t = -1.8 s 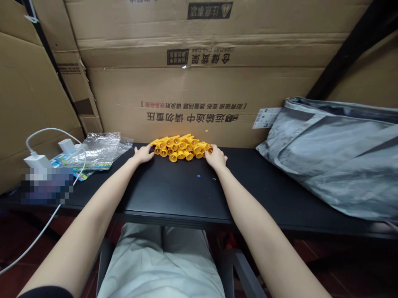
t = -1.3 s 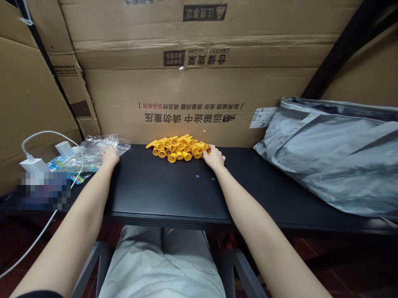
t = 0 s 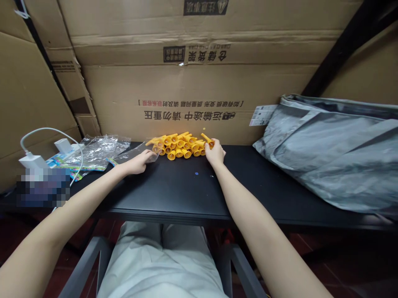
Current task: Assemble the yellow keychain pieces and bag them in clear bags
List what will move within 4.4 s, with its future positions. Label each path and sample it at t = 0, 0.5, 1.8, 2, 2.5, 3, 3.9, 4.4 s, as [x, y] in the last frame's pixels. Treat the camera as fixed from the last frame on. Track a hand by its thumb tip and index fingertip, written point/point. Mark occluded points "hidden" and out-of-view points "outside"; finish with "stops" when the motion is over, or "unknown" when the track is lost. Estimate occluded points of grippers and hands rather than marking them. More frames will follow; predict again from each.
clear plastic bag with colorful header: [137, 154] [168, 160] [148, 154] [148, 154] [145, 155] [149, 156] [159, 165] [167, 163]
yellow horn-shaped keychain piece: [208, 140] [211, 136] [185, 163] [187, 167] [187, 167] [183, 164] [169, 164] [160, 155]
left hand: [142, 166]/[158, 158] [151, 171]/[167, 175] [172, 164]/[160, 164] [176, 165]/[163, 164] [170, 164]/[164, 158] [176, 163]/[173, 166] [141, 152]/[141, 151] [154, 151]/[154, 149]
right hand: [207, 144]/[210, 140] [210, 141]/[213, 135] [190, 163]/[189, 160] [189, 170]/[191, 167] [194, 173]/[194, 169] [185, 170]/[183, 165] [176, 171]/[174, 166] [165, 161]/[165, 159]

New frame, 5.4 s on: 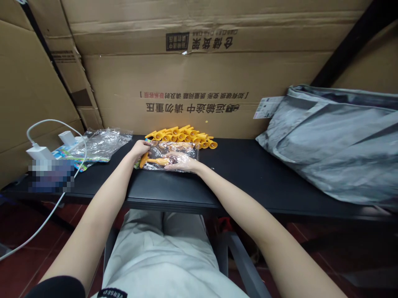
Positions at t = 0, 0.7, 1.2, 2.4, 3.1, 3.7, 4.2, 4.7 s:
yellow horn-shaped keychain piece: [211, 144] [211, 144] [211, 142] [214, 128] [183, 152] [169, 159] [169, 157] [170, 152]
left hand: [154, 149]/[153, 146] [160, 148]/[157, 141] [157, 149]/[154, 142] [156, 150]/[152, 143] [154, 150]/[151, 144] [163, 148]/[158, 143] [168, 148]/[164, 143] [168, 149]/[165, 144]
right hand: [165, 168]/[163, 159] [167, 166]/[164, 161] [215, 139]/[214, 135] [224, 126]/[222, 122] [184, 154]/[184, 150] [173, 165]/[171, 164] [168, 161]/[163, 154] [173, 151]/[171, 154]

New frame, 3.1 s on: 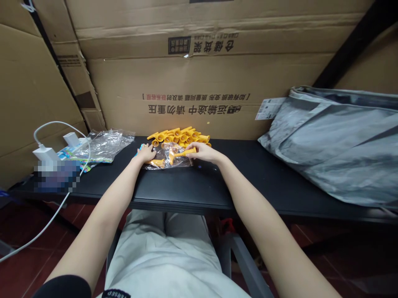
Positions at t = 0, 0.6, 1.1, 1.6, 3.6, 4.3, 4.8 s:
yellow horn-shaped keychain piece: [185, 153] [171, 160] [171, 158] [172, 153] [166, 154] [160, 153] [160, 153]
left hand: [156, 151]/[153, 145] [165, 149]/[160, 144] [170, 149]/[166, 144] [170, 150]/[167, 145] [164, 144]/[166, 145] [157, 148]/[155, 145] [156, 147]/[156, 146]
right hand: [186, 155]/[186, 151] [175, 166]/[173, 165] [170, 162]/[165, 155] [175, 152]/[173, 155] [171, 159]/[172, 156] [201, 143]/[202, 134] [203, 150]/[202, 145]

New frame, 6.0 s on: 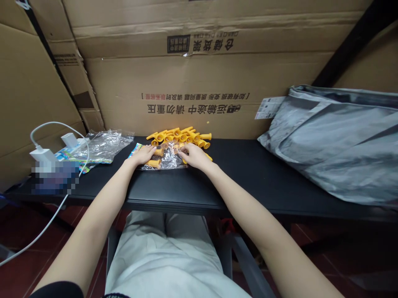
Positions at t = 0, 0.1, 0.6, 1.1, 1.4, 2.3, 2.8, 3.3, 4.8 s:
yellow horn-shaped keychain piece: [198, 155] [193, 157] [189, 157] [181, 155] [180, 155] [169, 154] [168, 153] hidden hidden
left hand: [156, 147]/[155, 146] [156, 147]/[155, 146] [156, 148]/[155, 147] [160, 149]/[159, 153] [160, 149]/[159, 155] unknown
right hand: [181, 152]/[181, 153] [192, 151]/[189, 152] [190, 159]/[189, 159] [182, 156]/[184, 158] [181, 156]/[183, 159] [174, 160]/[171, 158] [179, 159]/[177, 160] [193, 147]/[186, 148] [202, 146]/[203, 141]

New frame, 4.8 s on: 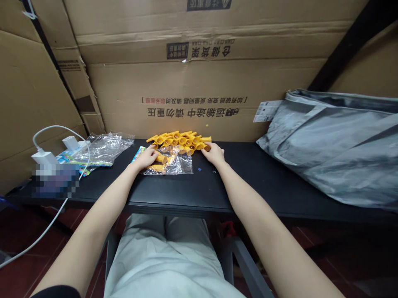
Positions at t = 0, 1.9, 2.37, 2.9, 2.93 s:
yellow horn-shaped keychain piece: [203, 147] [187, 161] [177, 163] [171, 164] [171, 164]
right hand: [202, 149]/[203, 143] [190, 165]/[191, 162] [177, 166]/[179, 163] [174, 169]/[177, 169] [174, 169]/[178, 169]

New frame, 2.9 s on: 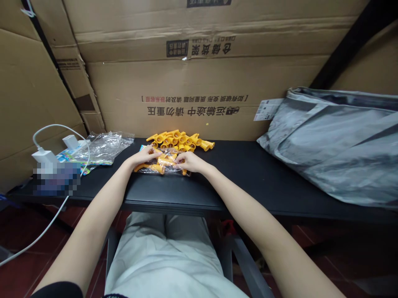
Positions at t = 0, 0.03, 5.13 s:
yellow horn-shaped keychain piece: [207, 144] [207, 144] [178, 160]
left hand: [161, 153]/[156, 155] [162, 154]/[156, 155] [155, 146]/[155, 146]

